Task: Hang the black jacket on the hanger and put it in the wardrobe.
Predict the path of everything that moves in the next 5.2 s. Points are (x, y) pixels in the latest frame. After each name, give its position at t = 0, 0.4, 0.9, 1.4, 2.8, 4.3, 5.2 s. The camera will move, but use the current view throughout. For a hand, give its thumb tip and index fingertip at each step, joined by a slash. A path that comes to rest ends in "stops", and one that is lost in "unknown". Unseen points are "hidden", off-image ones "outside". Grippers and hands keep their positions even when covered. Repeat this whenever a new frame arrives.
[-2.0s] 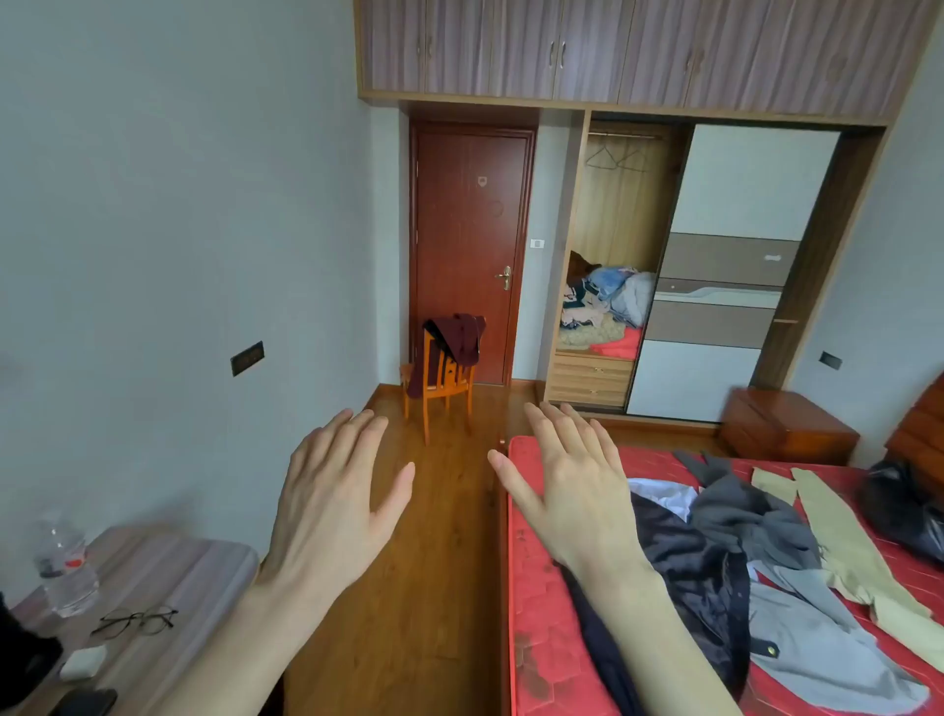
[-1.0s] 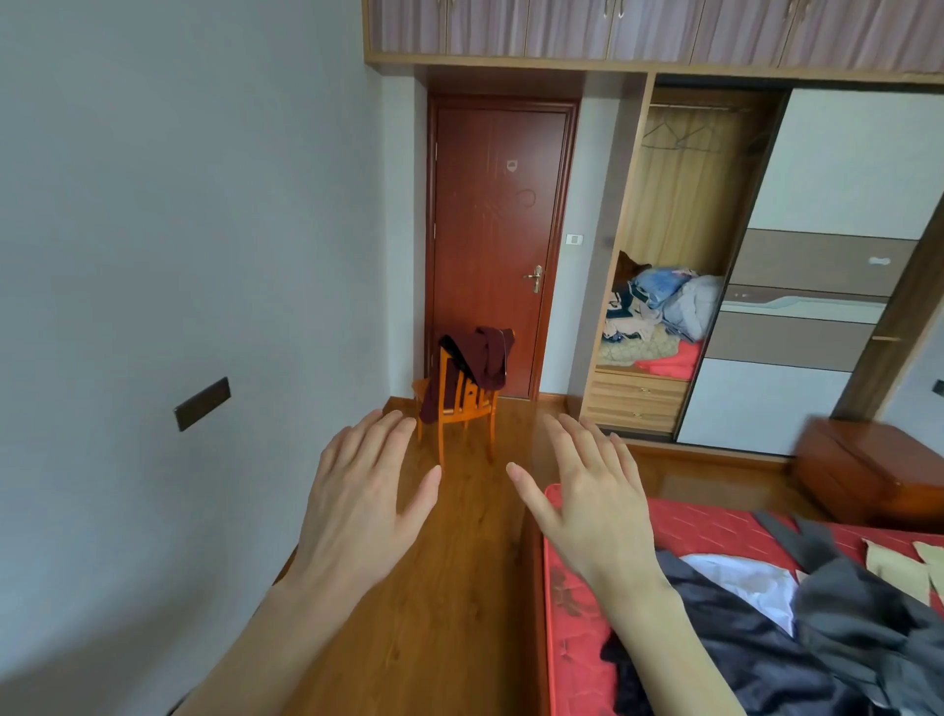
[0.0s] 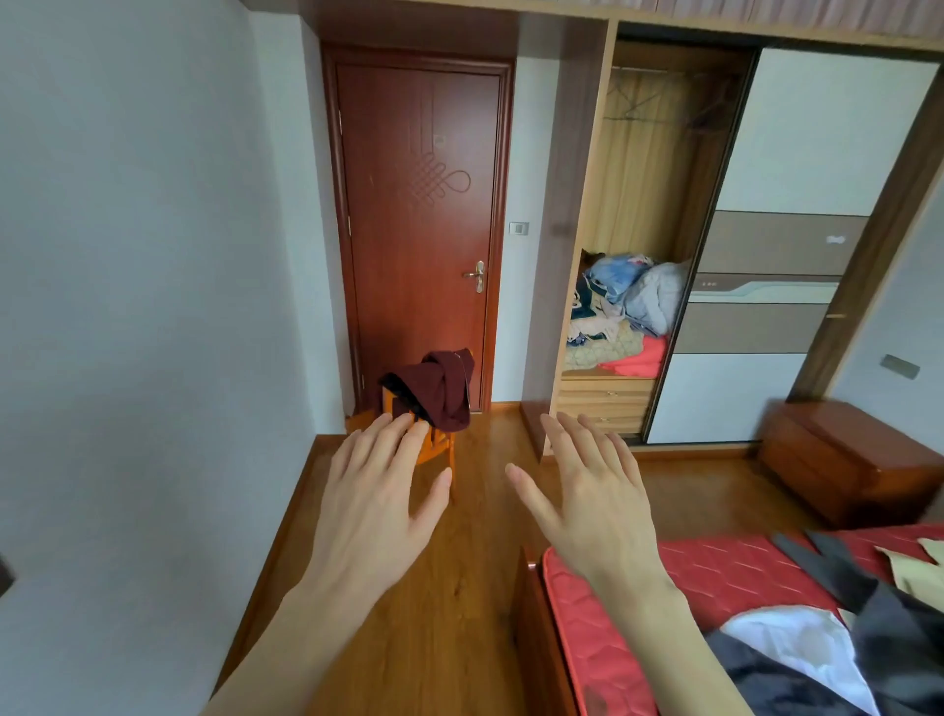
left hand: (446, 471)/(423, 430) (468, 370)/(453, 351) (469, 327)/(459, 317) (476, 300)/(473, 293) (607, 279)/(611, 274) (749, 316)/(772, 320) (831, 382)/(862, 392)
right hand: (516, 463)/(546, 422) (513, 375)/(536, 357) (506, 330)/(525, 320) (498, 295)/(519, 290) (619, 280)/(643, 282) (749, 320)/(773, 329) (805, 388)/(822, 405)

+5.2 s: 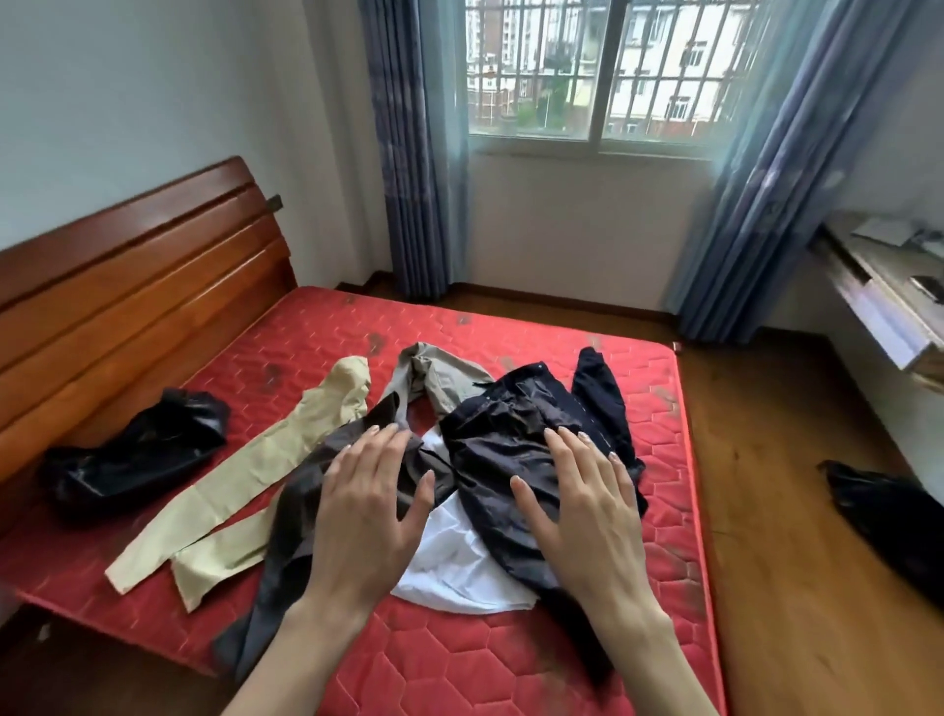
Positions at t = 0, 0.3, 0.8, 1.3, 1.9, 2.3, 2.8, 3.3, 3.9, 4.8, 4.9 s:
black jacket: (524, 450) (524, 450) (524, 450) (524, 450) (524, 450) (524, 450) (524, 450) (534, 453) (546, 448) (585, 395) (603, 400)
left hand: (427, 475)/(407, 438) (443, 416)/(431, 392) (441, 392)/(436, 378) (479, 455)/(476, 448) (529, 502)/(537, 487) (582, 504)/(594, 494) (596, 500)/(629, 501) (579, 471)/(585, 473) (515, 412)/(536, 394) (525, 228)/(504, 232) (571, 280)/(557, 261)
right hand: (519, 478)/(551, 431) (509, 432)/(543, 400) (482, 409)/(505, 387) (500, 489)/(516, 469) (542, 519)/(562, 509) (611, 531)/(631, 529) (601, 527)/(608, 524) (585, 530)/(595, 525) (624, 476)/(618, 459) (711, 211)/(693, 191) (702, 215)/(682, 199)

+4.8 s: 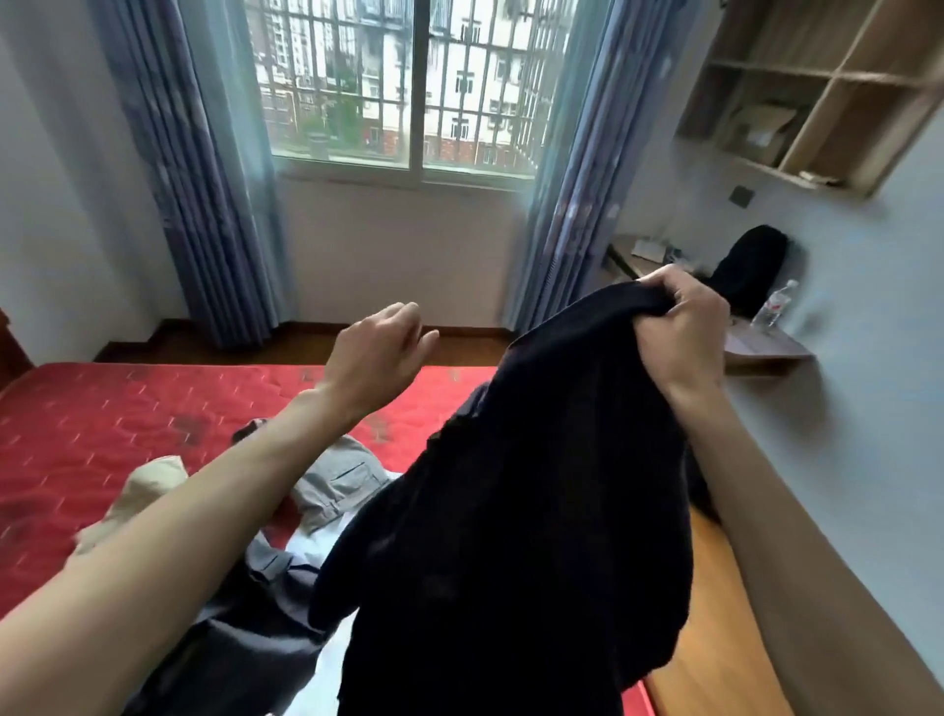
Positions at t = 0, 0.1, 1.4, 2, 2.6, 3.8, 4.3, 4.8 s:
black jacket: (531, 517) (553, 520) (529, 496) (516, 505) (569, 575) hidden hidden hidden
left hand: (432, 333)/(406, 341) (506, 399)/(480, 372) (520, 371)/(498, 339) (470, 391)/(495, 369) (550, 401)/(551, 410) unknown
right hand: (645, 316)/(627, 297) (640, 323)/(620, 307) (654, 331)/(645, 337) (631, 336)/(620, 342) (698, 390)/(695, 424) unknown

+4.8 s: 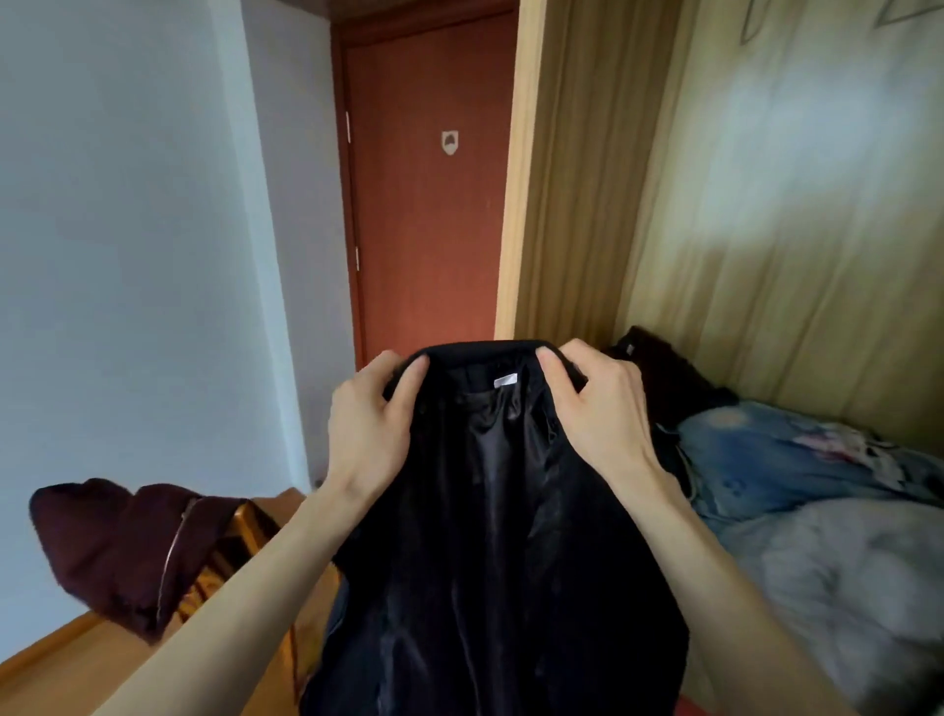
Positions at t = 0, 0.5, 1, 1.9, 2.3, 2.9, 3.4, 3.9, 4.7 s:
black jacket: (494, 554) (532, 409) (605, 274) (633, 204) (625, 195) (612, 225) (532, 335) (486, 401) (525, 434)
blue wire hanger: (754, 18) (754, 18) (754, 18) (754, 18) outside (736, 110) (749, 233) (726, 371) (627, 409)
left hand: (419, 358)/(403, 403) (500, 243)/(474, 282) (576, 121)/(549, 167) (661, 83)/(655, 113) (644, 94)/(641, 120) (642, 116)/(627, 147) (587, 200)/(564, 226) (556, 243)/(528, 270) (613, 304)/(588, 316)
right hand: (546, 351)/(569, 389) (625, 241)/(628, 279) (689, 141)/(708, 177) outside outside (724, 67)/(738, 105) (754, 150)/(727, 185) (696, 280)/(700, 316) (610, 322)/(580, 342)

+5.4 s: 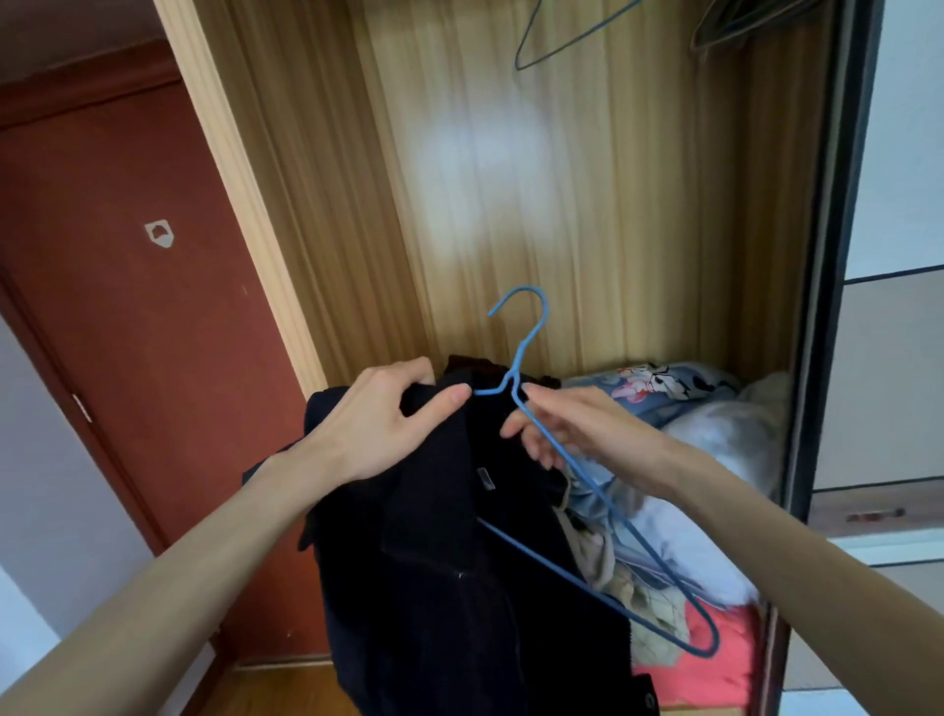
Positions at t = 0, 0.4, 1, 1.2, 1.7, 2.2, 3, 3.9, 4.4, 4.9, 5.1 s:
black jacket: (443, 576) (428, 554) (465, 555) (475, 547) (513, 539) (500, 546) (540, 526) (530, 517) (562, 424) (566, 264) (538, 223)
blue wire hanger: (538, 472) (502, 422) (415, 425) (408, 418) (443, 379) (478, 370) (503, 362) (526, 347) (546, 245) (509, 44) (476, 14)
left hand: (463, 386)/(420, 410) (426, 340)/(385, 384) (345, 412)/(306, 431) (337, 399)/(302, 417) (370, 368)/(340, 390) (423, 368)/(401, 382) (467, 349)/(449, 359) (477, 320)/(474, 324) (495, 227)/(482, 248) (462, 55)/(453, 51) (430, 56)/(418, 26)
right hand: (517, 388)/(506, 437) (488, 551)/(490, 505) (559, 395)/(563, 390) (553, 356)/(573, 350) (591, 351)/(569, 338) (542, 363)/(514, 336) (571, 343)/(549, 319) (581, 311)/(588, 349) (595, 223)/(599, 248) outside/(561, 21) outside

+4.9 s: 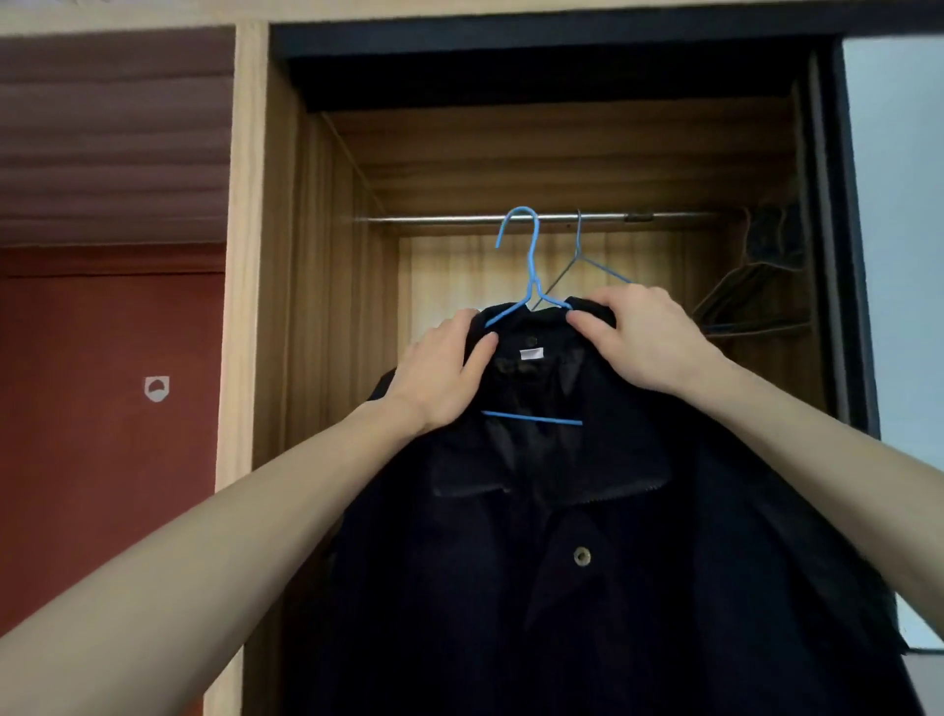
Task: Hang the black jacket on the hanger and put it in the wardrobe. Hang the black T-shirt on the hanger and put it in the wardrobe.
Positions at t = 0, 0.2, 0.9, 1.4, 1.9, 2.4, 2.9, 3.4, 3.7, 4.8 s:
black jacket: (568, 546) (540, 485) (513, 391) (499, 374) (487, 399) (467, 428) (495, 484) (495, 484) (495, 484) hidden
blue wire hanger: (533, 340) (505, 305) (472, 261) (470, 256) (462, 279) (451, 278) (464, 299) (464, 299) (464, 299) hidden
left hand: (488, 336)/(481, 327) (459, 324)/(453, 298) (460, 286)/(454, 278) (436, 289)/(432, 294) (436, 299)/(434, 302) (436, 327)/(438, 326) (445, 401)/(446, 380) (387, 612)/(388, 553) outside unknown
right hand: (569, 312)/(581, 329) (539, 284)/(550, 294) (494, 250)/(501, 251) (498, 248)/(502, 243) (482, 271)/(486, 269) (472, 288)/(490, 280) (496, 413)/(516, 362) (494, 608)/(514, 531) outside/(398, 651) unknown

